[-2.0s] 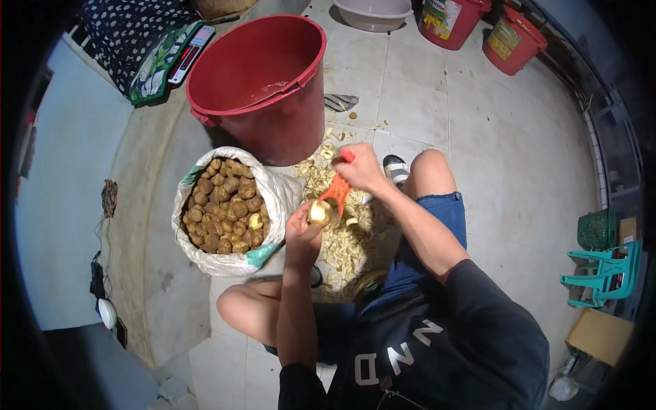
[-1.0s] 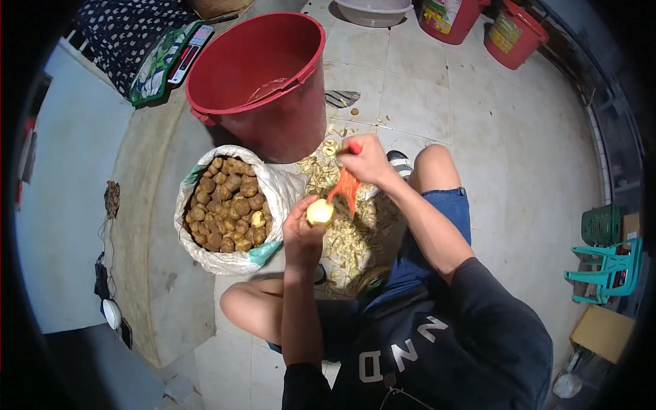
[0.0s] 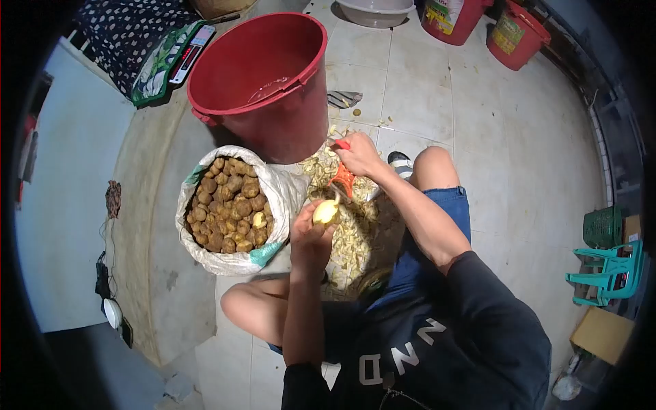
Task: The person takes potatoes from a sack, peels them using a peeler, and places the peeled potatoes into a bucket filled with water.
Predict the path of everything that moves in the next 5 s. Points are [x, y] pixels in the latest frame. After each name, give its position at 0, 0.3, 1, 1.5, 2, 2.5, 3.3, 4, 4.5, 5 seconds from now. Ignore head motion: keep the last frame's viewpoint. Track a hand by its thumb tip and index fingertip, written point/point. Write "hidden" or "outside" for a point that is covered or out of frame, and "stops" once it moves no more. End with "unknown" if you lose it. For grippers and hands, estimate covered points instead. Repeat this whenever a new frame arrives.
orange peeler: [343, 179] [345, 180] [342, 186] [344, 191] [343, 197] [343, 195] [348, 195] [351, 176] [346, 189] [365, 173]
red-handled knife: [337, 142] [339, 143] [337, 148] [338, 152] [334, 159] [338, 157] [335, 156] [353, 137] [346, 148] [364, 131]
small round potato: [326, 212] [327, 213] [330, 213] [332, 214] [329, 214] [324, 213] [336, 217] [323, 209] [327, 213] [280, 218]
left hand: [330, 221]/[322, 199] [329, 224]/[326, 199] [333, 230]/[325, 203] [334, 230]/[324, 203] [327, 230]/[321, 202] [319, 225]/[319, 201] [338, 230]/[329, 206] [319, 215]/[316, 194] [328, 220]/[323, 199] [275, 217]/[269, 203]
right hand: [338, 152]/[343, 158] [343, 155]/[342, 158] [334, 155]/[339, 158] [335, 154]/[341, 156] [335, 160]/[339, 162] [340, 151]/[349, 159] [336, 163]/[346, 162] [351, 143]/[358, 147] [341, 156]/[350, 159] [356, 140]/[366, 144]

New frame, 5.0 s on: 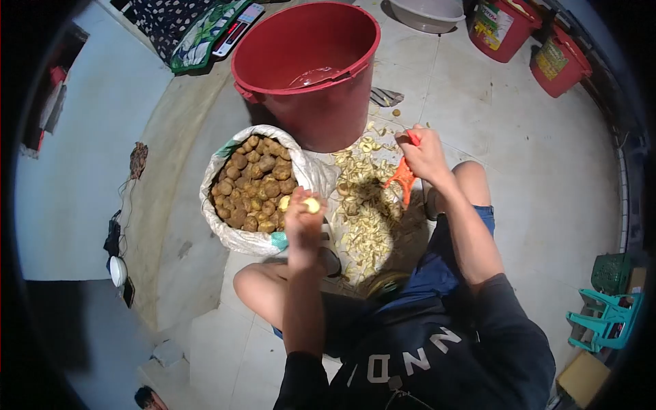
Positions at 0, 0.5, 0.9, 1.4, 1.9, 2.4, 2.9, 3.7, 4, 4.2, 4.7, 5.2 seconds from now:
orange peeler: [404, 176] [416, 180] [386, 184] [386, 184] [381, 189] [378, 193] [381, 190] [384, 179] [384, 182] [389, 172] [383, 184] [384, 198]
red-handled knife: [410, 134] [420, 143] [387, 145] [390, 148] [386, 151] [380, 155] [382, 149] [391, 139] [389, 142] [397, 136] [385, 144] [377, 159]
small round potato: [311, 206] [315, 206] [318, 206] [353, 221] [358, 227] [350, 221] [349, 221] [353, 233] [350, 229] [353, 232] [348, 222] [347, 222]
oval potato: hidden hidden [320, 178] [369, 213] [368, 207] [365, 206] [366, 207] [360, 209] [360, 206] [363, 208] [365, 208] [368, 213]
left hand: [307, 204]/[302, 189] [290, 176]/[275, 174] [325, 191]/[317, 167] [372, 229]/[368, 199] [367, 216]/[366, 189] [364, 219]/[361, 191] [366, 222]/[364, 192] [356, 225]/[360, 194] [356, 221]/[361, 192] [357, 221]/[363, 193] [365, 223]/[362, 193] [370, 230]/[364, 195]
right hand: [401, 142]/[409, 148] [415, 147]/[424, 155] [384, 150]/[392, 154] [390, 153]/[391, 155] [387, 151]/[385, 153] [382, 156]/[382, 154] [380, 158]/[383, 161] [385, 147]/[390, 155] [387, 153]/[389, 159] [391, 148]/[394, 154] [383, 151]/[390, 156] [380, 160]/[387, 160]

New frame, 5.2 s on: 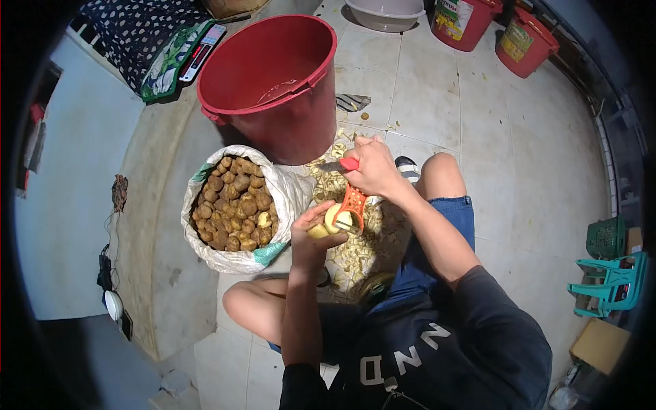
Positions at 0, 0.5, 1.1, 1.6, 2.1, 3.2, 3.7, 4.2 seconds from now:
orange peeler: [354, 202] [354, 190] [351, 198] [347, 198] [347, 198] [350, 198] [356, 181] [346, 188]
red-handled knife: [341, 165] [353, 147] [348, 157] [344, 158] [344, 157] [352, 154] [366, 139] [354, 148]
oval potato: [338, 218] [330, 216] [338, 214] [333, 213] [329, 214] [329, 213] [330, 213] [316, 209]
left hand: [342, 235]/[333, 202] [328, 235]/[329, 203] [342, 228]/[335, 199] [338, 226]/[329, 200] [333, 230]/[328, 202] [333, 228]/[328, 202] [326, 230]/[328, 204] [301, 207]/[319, 195]
right hand: [344, 165]/[351, 164] [347, 157]/[352, 161] [347, 157]/[353, 157] [342, 163]/[346, 161] [343, 161]/[351, 161] [346, 157]/[352, 160] [353, 151]/[361, 160] [348, 156]/[355, 159]

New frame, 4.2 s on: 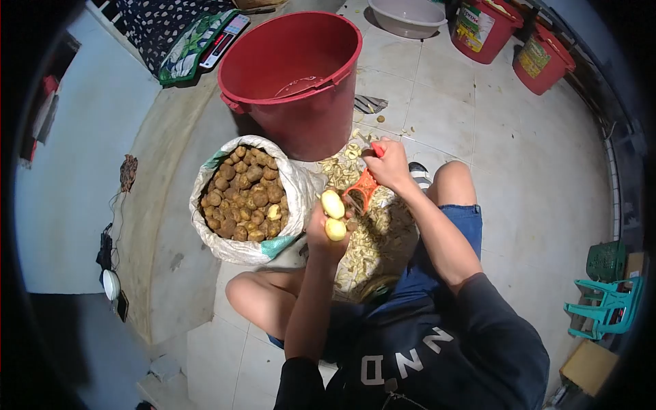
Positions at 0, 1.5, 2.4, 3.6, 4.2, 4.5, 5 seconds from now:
orange peeler: [363, 187] [374, 192] [369, 189] [399, 167] [407, 171] [404, 176] [388, 187]
red-handled knife: [374, 148] [372, 151] [372, 149] [416, 132] [424, 132] [418, 136] [397, 148]
small round potato: [335, 229] [344, 228] [340, 227] [345, 202] hidden hidden hidden
oval potato: [332, 204] [357, 220] [351, 213] [351, 174] hidden hidden hidden
left hand: [317, 201]/[336, 190] [371, 233]/[363, 210] [353, 226]/[345, 204] [328, 165]/[342, 161] [312, 172]/[296, 164] [326, 201]/[302, 192] [282, 180]/[281, 173]
right hand: [367, 155]/[374, 158] [368, 164]/[373, 162] [363, 158]/[375, 162] [402, 138]/[410, 144] [407, 140]/[416, 150] [402, 143]/[415, 153] [387, 155]/[397, 160]

